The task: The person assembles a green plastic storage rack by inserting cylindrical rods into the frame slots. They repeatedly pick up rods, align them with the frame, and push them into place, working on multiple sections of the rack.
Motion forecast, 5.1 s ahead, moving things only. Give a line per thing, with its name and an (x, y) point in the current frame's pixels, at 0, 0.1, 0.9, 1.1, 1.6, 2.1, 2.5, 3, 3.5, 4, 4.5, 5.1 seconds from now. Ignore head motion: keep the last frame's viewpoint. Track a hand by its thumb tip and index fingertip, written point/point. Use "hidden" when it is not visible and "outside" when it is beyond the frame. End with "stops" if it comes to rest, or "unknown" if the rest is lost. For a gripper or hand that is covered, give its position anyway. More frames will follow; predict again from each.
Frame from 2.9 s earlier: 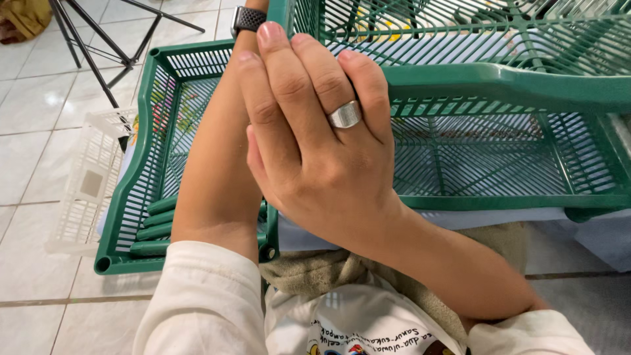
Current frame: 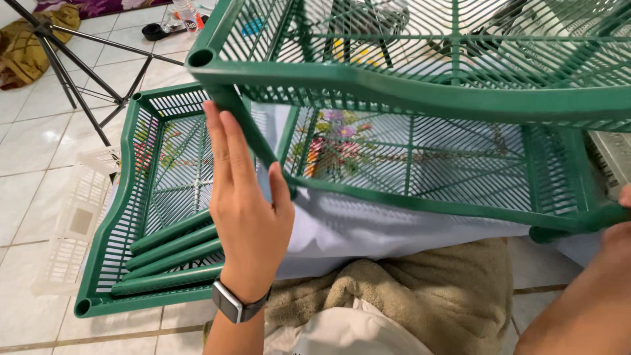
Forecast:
green two-tier plastic rack: hidden hidden (429, 100) (419, 103) (381, 118) (355, 126) (344, 131) (334, 137) (335, 129) (345, 102) (343, 99) (346, 109)
left hand: (270, 168)/(226, 116) (278, 168)/(233, 114) (392, 274)/(370, 203) (372, 272)/(355, 211) (313, 264)/(288, 211) (269, 249)/(221, 216) (246, 225)/(182, 217) (239, 226)/(141, 220) (241, 200)/(151, 176) (236, 156)/(172, 119) (235, 139)/(181, 105) (237, 138)/(183, 121)

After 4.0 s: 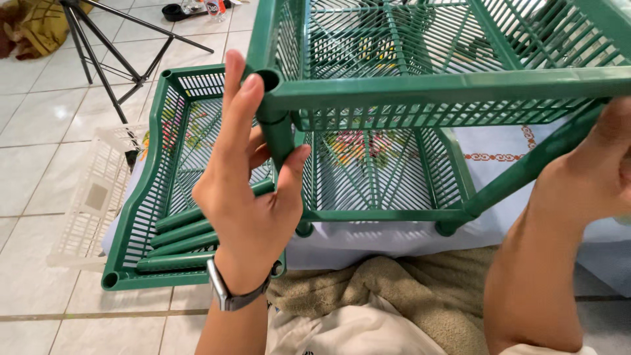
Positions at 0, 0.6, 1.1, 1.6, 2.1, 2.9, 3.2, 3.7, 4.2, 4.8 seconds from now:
green two-tier plastic rack: (404, 94) (406, 90) (396, 102) (394, 106) (393, 101) (397, 101) (395, 108) (395, 101) (397, 100) (402, 102)
left hand: (294, 140)/(252, 94) (294, 122)/(261, 80) (293, 122)/(258, 97) (288, 113)/(252, 90) (290, 114)/(261, 85) (277, 138)/(278, 88) (287, 130)/(271, 95) (287, 88)/(284, 70) (287, 118)/(264, 90) (316, 192)/(260, 149)
right hand: (615, 110)/(587, 97) (564, 109)/(618, 60) (560, 137)/(573, 123) (554, 127)/(560, 130) (547, 119)/(555, 117) (558, 125)/(559, 115) (555, 105)/(580, 76) (594, 104)/(547, 115) (555, 131)/(555, 125) (473, 173)/(494, 162)

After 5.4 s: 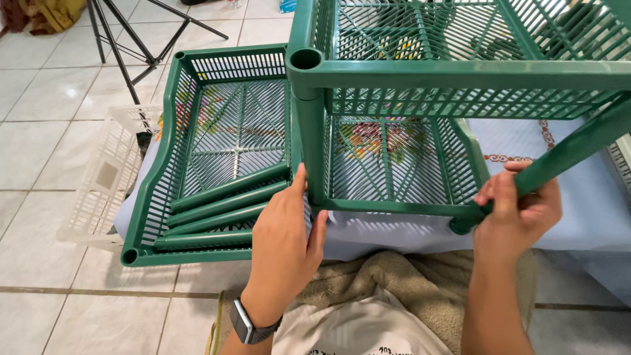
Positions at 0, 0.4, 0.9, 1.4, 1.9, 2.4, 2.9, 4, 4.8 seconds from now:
green two-tier plastic rack: (419, 89) (445, 82) (506, 94) (510, 126) (508, 127) (538, 118) (503, 100) (455, 121) (465, 112)
left hand: (323, 213)/(298, 164) (323, 225)/(307, 175) (320, 229)/(310, 182) (388, 260)/(369, 191) (406, 267)/(382, 203) (414, 269)/(369, 197) (403, 243)/(349, 174) (351, 186)/(305, 149) (372, 174)/(342, 144)
right hand: (508, 169)/(509, 168) (570, 177)/(535, 177) outside outside outside outside outside/(617, 208) (432, 226)/(407, 227) (403, 245)/(388, 245)

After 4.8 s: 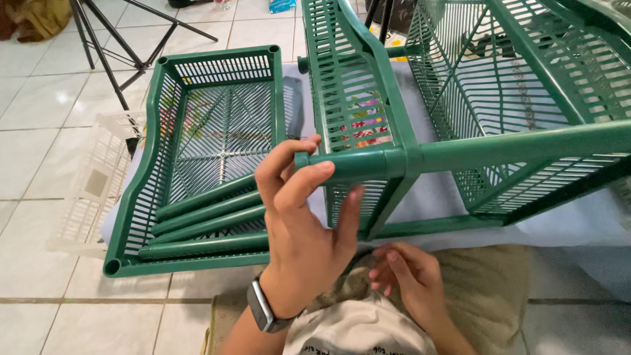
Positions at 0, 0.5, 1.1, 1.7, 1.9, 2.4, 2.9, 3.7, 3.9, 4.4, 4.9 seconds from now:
green two-tier plastic rack: (449, 113) (444, 118) (416, 125) stops
green plastic rod: (207, 246) (207, 246) (207, 246) (207, 246) (207, 246) (207, 246) (207, 246) (207, 227) (204, 213) (173, 190) (228, 203)
left hand: (353, 185)/(317, 159) (348, 213)/(273, 167) (358, 256)/(342, 205) (328, 304)/(333, 281) (310, 296)/(312, 276) (227, 246)/(221, 228) (213, 231)/(204, 216) (216, 232)/(204, 223) (211, 225)/(201, 215) (183, 194)/(178, 188) (221, 203)/(216, 179)
right hand: (392, 250)/(378, 250) (389, 248)/(391, 231) (386, 258)/(380, 245) (373, 272)/(367, 267) (355, 275)/(347, 271) (286, 262)/(276, 248) (248, 231)/(245, 219) (254, 227)/(244, 213) (241, 210)/(227, 188) (209, 212)/(198, 181) (249, 200)/(234, 172)

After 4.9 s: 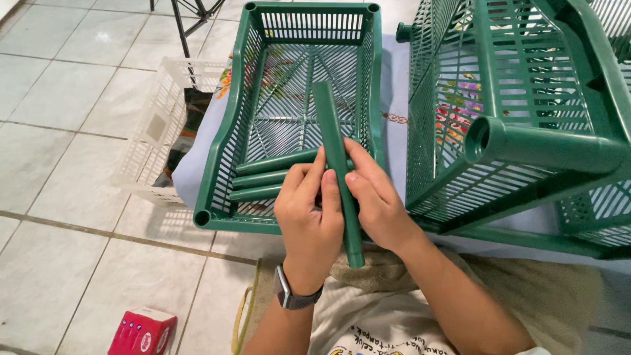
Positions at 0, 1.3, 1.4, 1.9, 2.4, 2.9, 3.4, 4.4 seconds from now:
green plastic rod: (338, 175) (417, 233) (445, 257) outside outside outside outside outside
left hand: (328, 172)/(325, 146) (400, 264)/(391, 216) (427, 297)/(411, 240) (614, 342)/outside (576, 319)/outside (608, 292)/outside (599, 276)/outside (620, 277)/outside
right hand: (351, 174)/(333, 142) (404, 263)/(391, 192) (436, 298)/(419, 222) outside/(598, 272) outside outside outside outside

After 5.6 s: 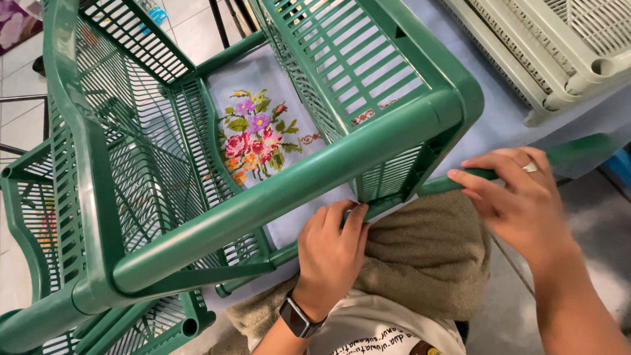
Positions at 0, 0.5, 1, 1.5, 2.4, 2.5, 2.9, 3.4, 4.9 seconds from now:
green two-tier plastic rack: (251, 133) (241, 137) (228, 146) (237, 148) (229, 137) (228, 138) (233, 142) (235, 137) (241, 148)
green plastic rod: (513, 168) (483, 172) (472, 172) (462, 178) (462, 174) (465, 173) (465, 176) (469, 175) (484, 178)
left hand: (365, 226)/(362, 205) (357, 232)/(354, 216) (358, 228)/(334, 211) (358, 241)/(337, 228) (357, 234)/(333, 223) (357, 234)/(333, 224) (357, 236)/(332, 228) (359, 236)/(334, 227) (372, 239)/(337, 235)
right hand: (464, 191)/(451, 173) (449, 199)/(434, 183) (436, 209)/(423, 189) (429, 211)/(416, 185) (429, 205)/(422, 180) (432, 201)/(423, 179) (430, 206)/(423, 183) (426, 204)/(427, 187) (436, 202)/(437, 186)

